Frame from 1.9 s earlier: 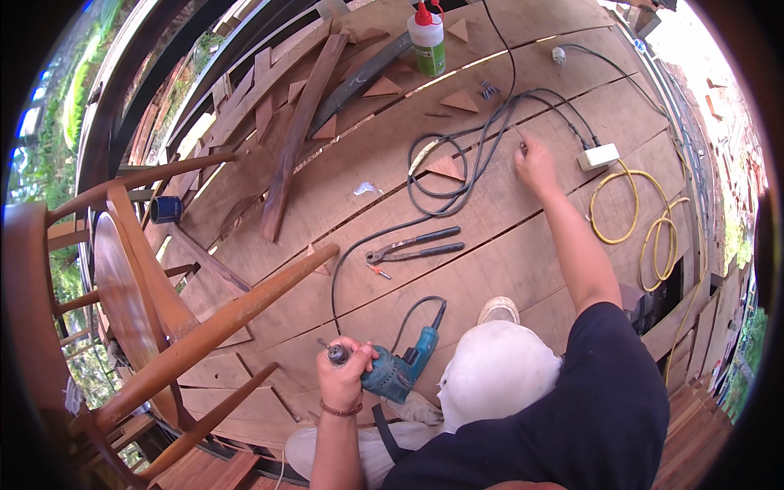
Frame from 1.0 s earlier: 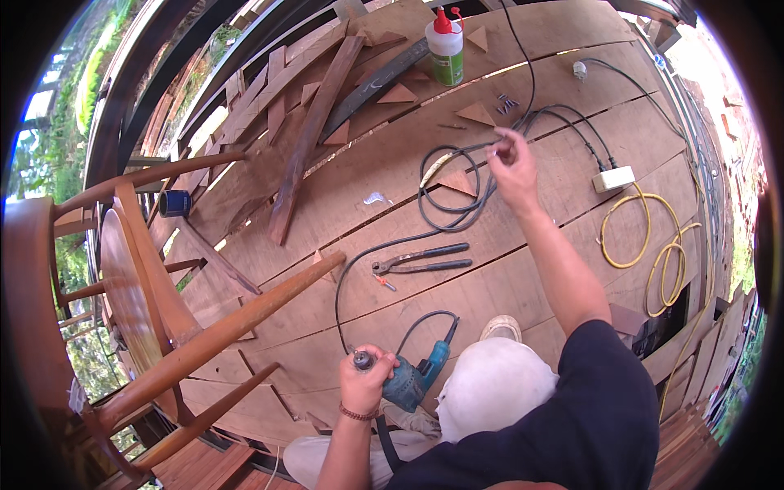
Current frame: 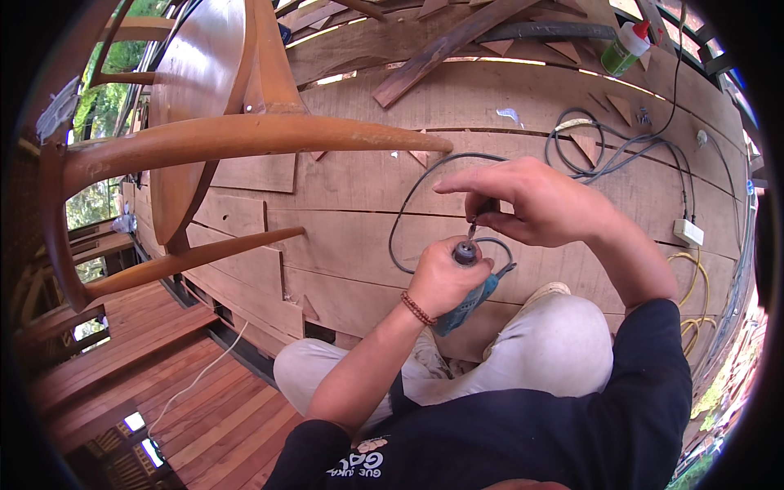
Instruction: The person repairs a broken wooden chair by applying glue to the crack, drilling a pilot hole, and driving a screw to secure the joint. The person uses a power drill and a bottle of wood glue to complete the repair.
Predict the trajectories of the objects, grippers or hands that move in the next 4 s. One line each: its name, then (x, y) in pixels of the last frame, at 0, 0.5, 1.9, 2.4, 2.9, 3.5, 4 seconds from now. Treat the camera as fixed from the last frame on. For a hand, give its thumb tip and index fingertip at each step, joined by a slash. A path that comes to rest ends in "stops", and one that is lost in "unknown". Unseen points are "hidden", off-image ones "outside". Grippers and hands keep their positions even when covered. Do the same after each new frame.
teal corded power drill: (463, 300) (459, 301) (329, 214) (293, 235) (253, 242) (239, 249) (241, 245)
small metal screw: (475, 218) (456, 215) (174, 42) (158, 93) (133, 104) (123, 116) (121, 116)
right hand: (488, 218)/(444, 188) (474, 219)/(425, 168) (361, 339)/(381, 194) (316, 322)/(341, 223) (283, 321)/(296, 240) (264, 325)/(270, 269) (269, 323)/(269, 262)

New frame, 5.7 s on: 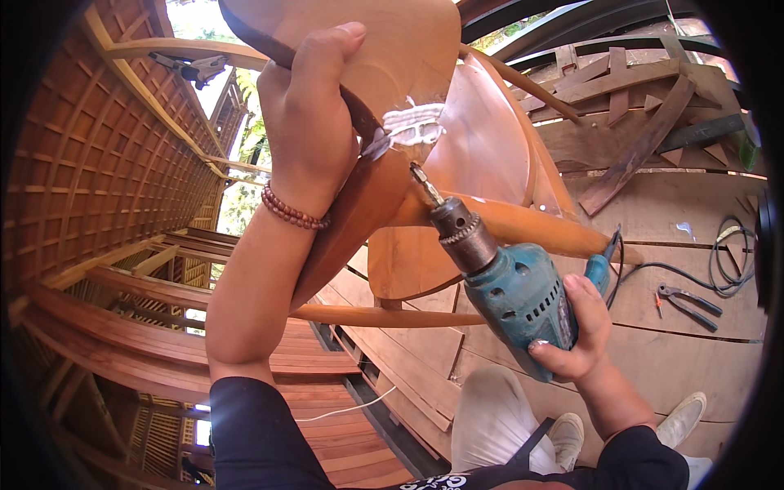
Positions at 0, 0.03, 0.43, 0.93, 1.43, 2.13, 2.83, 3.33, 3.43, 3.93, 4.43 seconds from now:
teal corded power drill: (519, 294) (520, 296) (519, 290) (528, 284) (532, 282) (529, 281) (549, 299) (584, 318) (585, 315) (576, 307) (550, 306)
left hand: (346, 38)/(363, 38) (345, 40)/(361, 38) (341, 38)/(363, 39) (337, 32)/(366, 40) (336, 32)/(366, 38) (339, 36)/(369, 43) (349, 33)/(374, 42) outside outside outside outside
right hand: (523, 347)/(525, 343) (523, 348)/(527, 342) (524, 344)/(522, 346) (533, 336)/(525, 341) (540, 336)/(531, 342) (539, 332)/(526, 341) (561, 345)/(553, 354) (598, 402)/(614, 295) (599, 401)/(614, 288) (591, 386)/(606, 283) (567, 385)/(580, 284)

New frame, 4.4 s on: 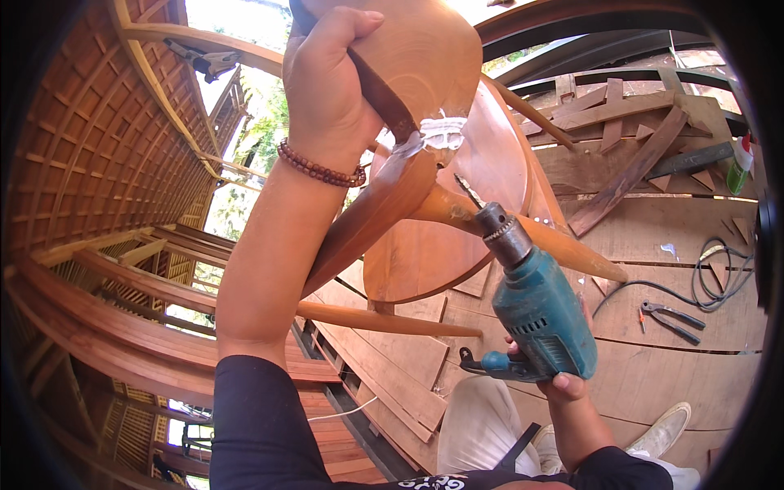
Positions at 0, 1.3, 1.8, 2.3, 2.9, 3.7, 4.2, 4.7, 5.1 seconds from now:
teal corded power drill: (541, 310) (486, 314) (486, 314) (485, 316) (507, 310) (533, 305) (506, 316) (506, 315) (502, 305)
left hand: (381, 7)/outside (350, 10)/outside (357, 13)/outside (363, 18)/outside (367, 18)/(382, 3) unknown
right hand: (559, 382)/(569, 292) (525, 377)/(470, 322) (508, 379)/(483, 313) (498, 378)/(511, 298) (506, 376)/(532, 300) (528, 374)/(558, 296) (508, 385)/(536, 306) (511, 380)/(534, 304) (514, 375)/(519, 292)

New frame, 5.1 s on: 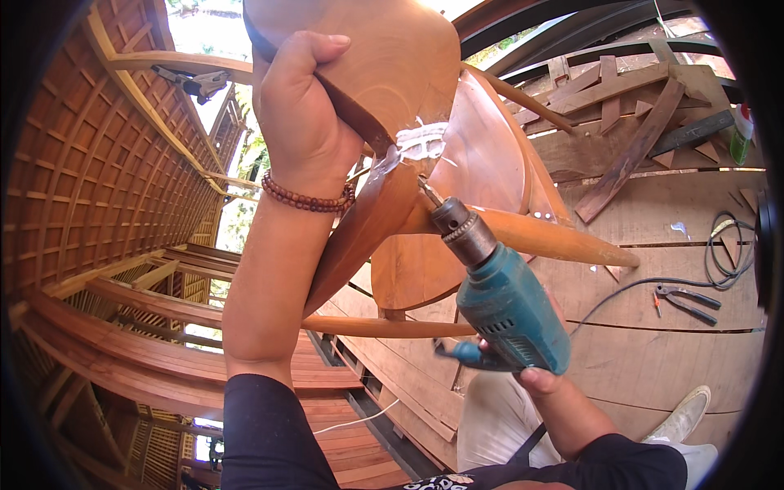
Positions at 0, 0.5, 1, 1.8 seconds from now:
teal corded power drill: (510, 306) (504, 306) (546, 308) hidden
right hand: (525, 377)/(527, 290) (515, 374)/(521, 287) (553, 380)/(574, 282) unknown

